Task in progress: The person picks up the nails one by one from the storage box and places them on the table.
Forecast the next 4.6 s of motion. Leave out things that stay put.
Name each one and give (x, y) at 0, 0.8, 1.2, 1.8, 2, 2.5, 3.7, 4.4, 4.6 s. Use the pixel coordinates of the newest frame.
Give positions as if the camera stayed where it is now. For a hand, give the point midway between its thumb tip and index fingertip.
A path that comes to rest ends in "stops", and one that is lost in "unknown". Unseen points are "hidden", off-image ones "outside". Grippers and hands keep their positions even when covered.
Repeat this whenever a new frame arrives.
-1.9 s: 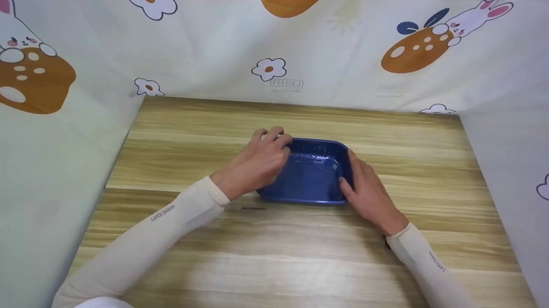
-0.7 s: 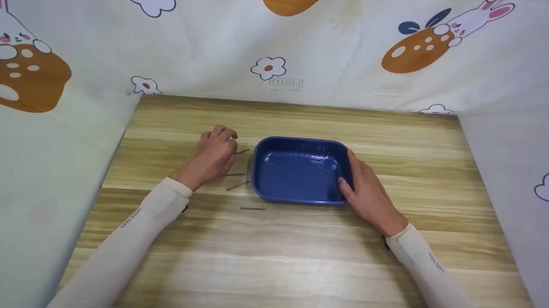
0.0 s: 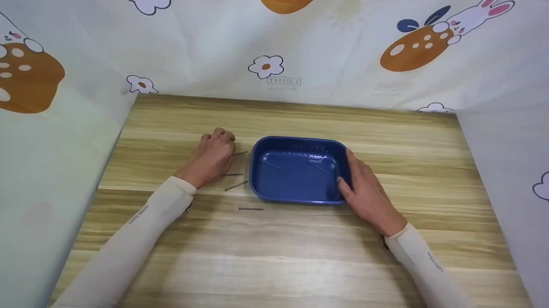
left hand: (230, 155) (231, 154) (236, 152) (260, 149) (268, 150) (288, 156) (310, 170) stops

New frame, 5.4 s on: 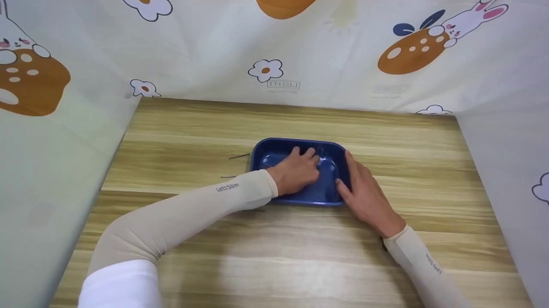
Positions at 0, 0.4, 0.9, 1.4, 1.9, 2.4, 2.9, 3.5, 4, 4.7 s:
thin dark metal nail: hidden hidden hidden hidden hidden hidden (241, 150) (236, 160) stops
left hand: (306, 179) (305, 177) (294, 167) (283, 163) (271, 158) (251, 155) (230, 152) (226, 159) stops

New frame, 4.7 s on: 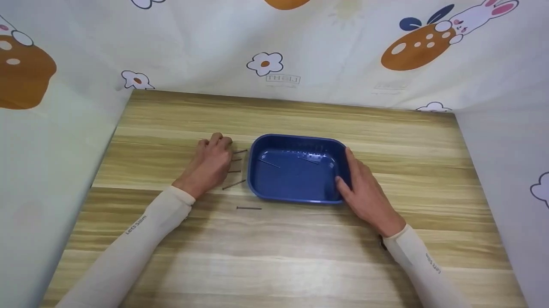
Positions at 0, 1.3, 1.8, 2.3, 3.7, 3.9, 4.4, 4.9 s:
left hand: (222, 157) (249, 155) (262, 156) (272, 158) (273, 168) (273, 170) (275, 169) (271, 162)

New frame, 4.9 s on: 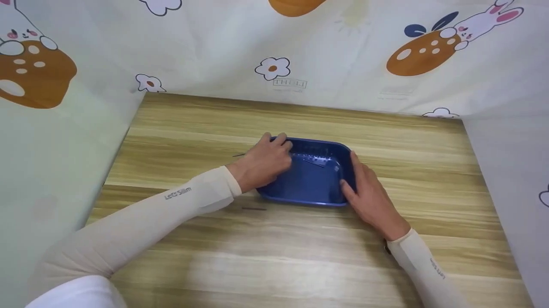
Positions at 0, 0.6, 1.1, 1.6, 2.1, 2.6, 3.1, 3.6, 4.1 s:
thin dark metal nail: hidden hidden hidden hidden (267, 214) (279, 233) hidden hidden hidden
left hand: (276, 164) (254, 161) (240, 171) (244, 194) (255, 208) (270, 228) (279, 224) (282, 224) (293, 230)

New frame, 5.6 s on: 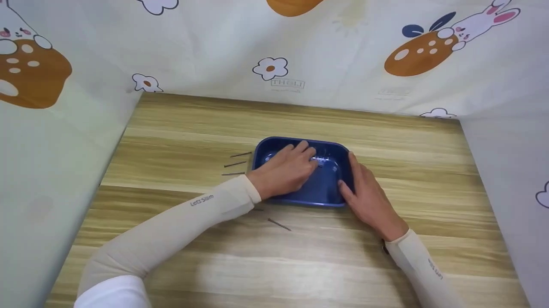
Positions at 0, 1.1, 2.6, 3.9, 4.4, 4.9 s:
left hand: (308, 169) (311, 172) (315, 172) (315, 170) (305, 169) (285, 161)

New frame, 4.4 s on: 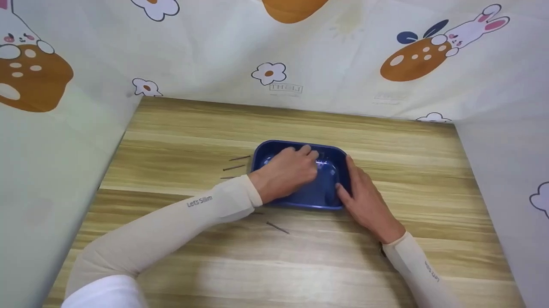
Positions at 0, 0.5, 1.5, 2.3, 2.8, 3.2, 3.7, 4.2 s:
left hand: (303, 172) (283, 164) (241, 165) (231, 184) (232, 192) (233, 192) (239, 178) (233, 158)

